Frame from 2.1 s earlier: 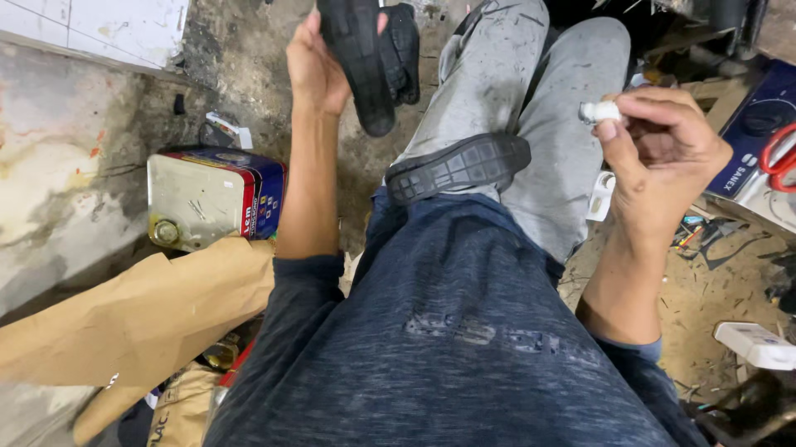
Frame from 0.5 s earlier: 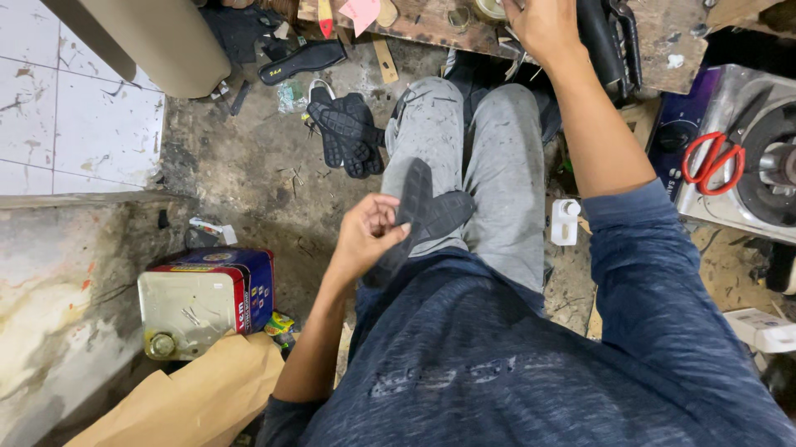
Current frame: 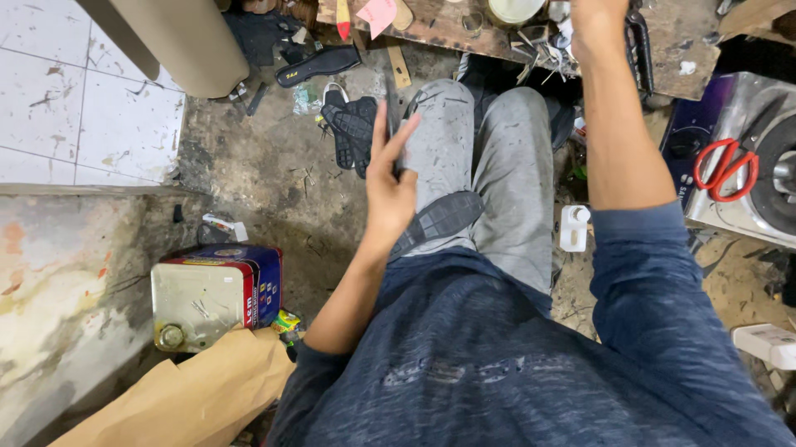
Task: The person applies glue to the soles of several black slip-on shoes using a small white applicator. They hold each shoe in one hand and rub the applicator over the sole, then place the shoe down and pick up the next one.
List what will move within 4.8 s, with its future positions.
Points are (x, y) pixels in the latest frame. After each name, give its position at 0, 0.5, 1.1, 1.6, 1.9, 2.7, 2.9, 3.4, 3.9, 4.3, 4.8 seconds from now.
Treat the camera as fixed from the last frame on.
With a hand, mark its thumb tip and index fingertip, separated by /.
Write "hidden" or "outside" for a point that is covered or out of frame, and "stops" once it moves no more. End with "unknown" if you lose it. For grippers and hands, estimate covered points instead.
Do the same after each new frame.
small white glue applicator: hidden hidden (514, 78) (497, 89) (484, 106) (454, 146) (467, 113) (442, 159) (435, 185) (443, 176) (454, 151)
black rubber shoe sole: (392, 130) (452, 168) (437, 175) (468, 158) (497, 128) (468, 139) (471, 138) (452, 131) (432, 120) (428, 122) (437, 131)
left hand: (408, 175)/(404, 110) (410, 139)/(420, 80) (433, 122)/(465, 83) (412, 106)/(477, 82) (408, 96)/(473, 66) (395, 91)/(457, 58) (400, 91)/(462, 61) (394, 82)/(449, 55) (415, 98)/(434, 52) (405, 99)/(432, 54) (407, 107)/(436, 68)

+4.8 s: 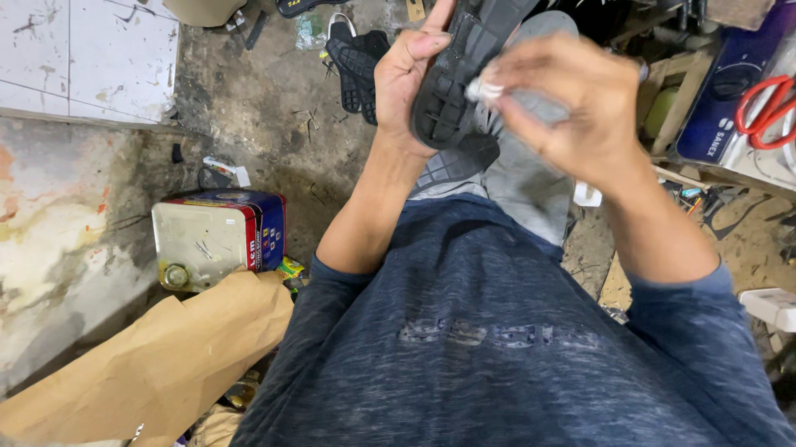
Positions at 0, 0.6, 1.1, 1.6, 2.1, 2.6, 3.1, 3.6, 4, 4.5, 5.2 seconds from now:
small white glue applicator: (483, 91) (516, 49) (540, 20) (540, 13) (515, 39) (466, 105) (467, 95) (440, 147) (450, 148) (561, 58) (493, 110)
black rubber shoe sole: (469, 52) (507, 54) outside (481, 70) (496, 78) (499, 65) (497, 63) (480, 57) (465, 61) (455, 47) (459, 49)
left hand: (431, 40)/outside (428, 40)/(501, 12) outside (447, 39)/(485, 4) (417, 47)/(505, 19) (401, 45)/(502, 13) (392, 38)/(495, 14) (383, 35)/(475, 8) (394, 28)/(464, 9) (411, 35)/(459, 4) (415, 48)/outside
right hand: (497, 99)/(496, 84) outside (561, 35)/(542, 23) (548, 28)/(564, 4) (514, 59)/(524, 36) (482, 102)/(489, 83) (467, 122)/(471, 101) (454, 153)/(455, 138) (459, 164)/(458, 147) (556, 75)/(576, 51) (500, 106)/(508, 92)

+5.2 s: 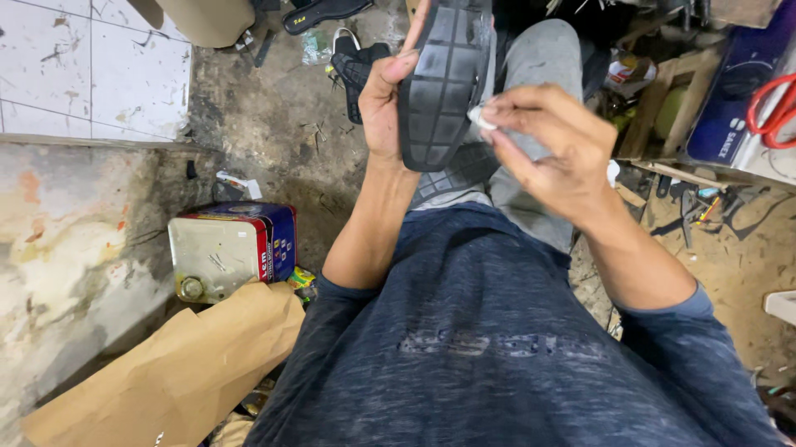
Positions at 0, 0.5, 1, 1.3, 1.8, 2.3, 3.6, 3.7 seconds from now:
small white glue applicator: (481, 117) (462, 136) (472, 108) (459, 129) (450, 139) (485, 75) (565, 108) (567, 106)
black rubber shoe sole: (448, 60) (438, 53) (438, 51) (426, 55) (441, 57) (470, 70) (341, 95) (341, 95)
left hand: (405, 60)/outside (393, 46)/(441, 5) (386, 30)/(418, 21) (371, 32)/(395, 26) (382, 32)/(417, 24) (404, 33)/(486, 13) (375, 136)/(372, 123) (389, 154)/(384, 136)
right hand: (489, 113)/(495, 99) (473, 139)/(478, 123) (468, 140)/(477, 131) (454, 158)/(466, 152) (470, 145)/(477, 134) (476, 101)/(485, 87) (566, 112)/(584, 94) (567, 110)/(584, 93)

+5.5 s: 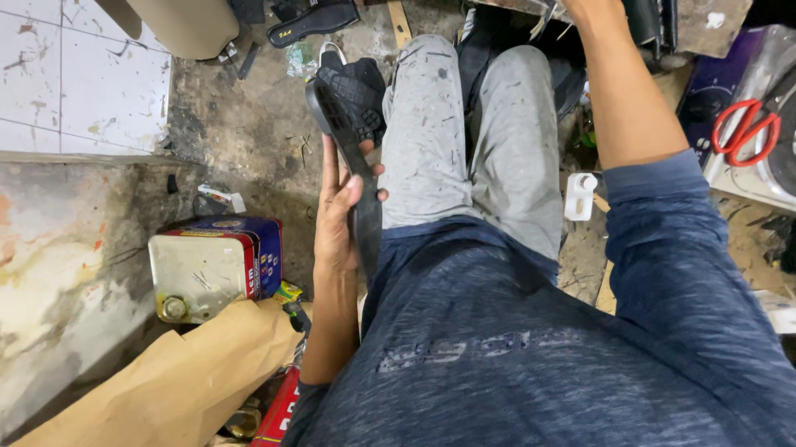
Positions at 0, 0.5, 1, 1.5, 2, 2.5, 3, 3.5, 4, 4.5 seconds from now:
small white glue applicator: hidden hidden (496, 36) (448, 141) (441, 162) (433, 164) (442, 171) (451, 169) (538, 68) (565, 58)
black rubber shoe sole: (354, 174) (376, 175) (451, 101) (464, 105) (459, 106) (454, 110) (432, 106) (439, 108) (466, 108) (456, 65)
left hand: (357, 183)/(333, 135) (345, 161)/(364, 128) (418, 97)/(441, 57) (435, 84)/(458, 51) (428, 85)/(455, 58) (422, 76)/(449, 69) (397, 71)/(430, 62) (400, 70)/(443, 66) (428, 82)/(470, 54) (367, 43)/outside

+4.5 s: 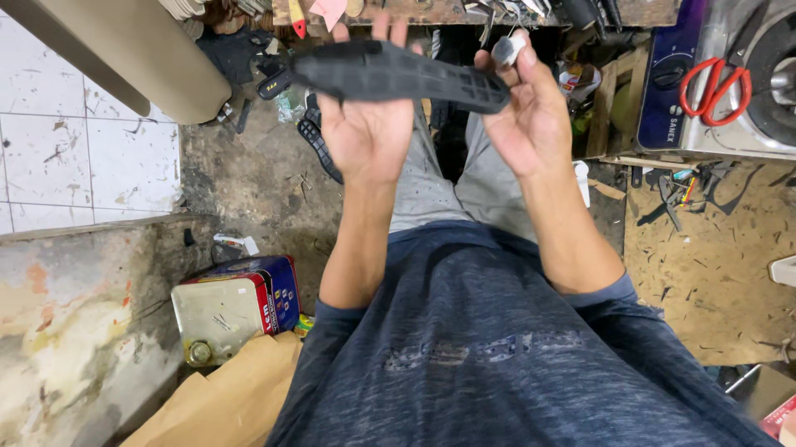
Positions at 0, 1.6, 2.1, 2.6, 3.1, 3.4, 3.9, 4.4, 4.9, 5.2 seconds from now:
small white glue applicator: (509, 48) (450, 81) (464, 15) (456, 8) (447, 2) (431, 70) (428, 108) (403, 175) (408, 177) (411, 172)
black rubber shoe sole: (398, 75) (425, 144) (409, 139) (387, 153) (411, 90) (428, 99) (438, 88) (423, 102) (419, 98) (414, 102)
left hand: (316, 71)/(343, 18) (334, 131)/(426, 89) (326, 125)/(397, 81) (338, 151)/(379, 125) (347, 101)/(401, 60) (369, 103)/(426, 67) (368, 95)/(430, 56) (362, 97)/(415, 63) (354, 94)/(409, 62) (347, 97)/(405, 65)
right hand: (531, 52)/(515, 48) (443, 92)/(446, 73) (480, 23)/(489, 11) unknown

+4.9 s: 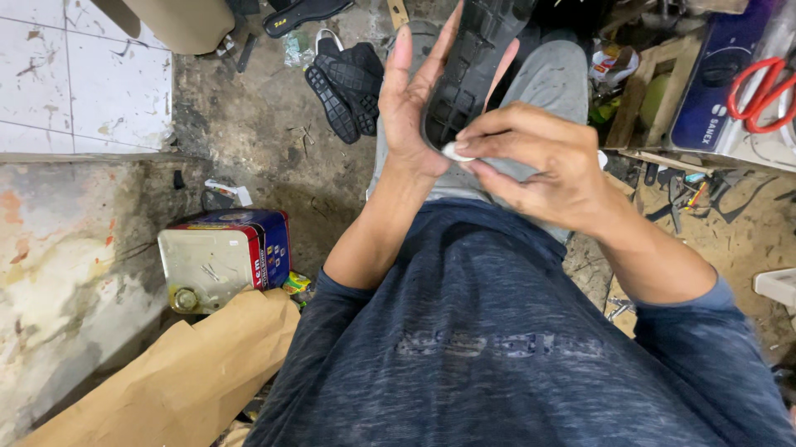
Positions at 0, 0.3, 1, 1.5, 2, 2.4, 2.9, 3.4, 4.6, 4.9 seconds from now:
small white glue applicator: (458, 151) (462, 146) (533, 62) (522, 71) (552, 53) (525, 85) (480, 122) (520, 47) (572, 86) (598, 88)
black rubber shoe sole: (474, 56) (468, 59) (470, 69) (477, 85) (476, 84) (470, 88) (478, 88) (474, 109) hidden hidden
left hand: (399, 40)/(469, 8) (390, 42)/(465, 11) (411, 40)/(475, 0) (437, 86)/(479, 21) (424, 97)/(475, 25) (424, 98)/(470, 30) (439, 101)/(482, 26) (428, 128)/(473, 57) (371, 104)/(369, 84) (488, 55)/(495, 35)
right hand: (474, 159)/(471, 143) (480, 150)/(479, 135) (557, 79)/(564, 63) (529, 86)/(536, 70) (579, 66)/(588, 52) (544, 96)/(546, 79) (495, 133)/(507, 122) (527, 56)/(535, 42) (574, 94)/(589, 78) (599, 95)/(614, 83)

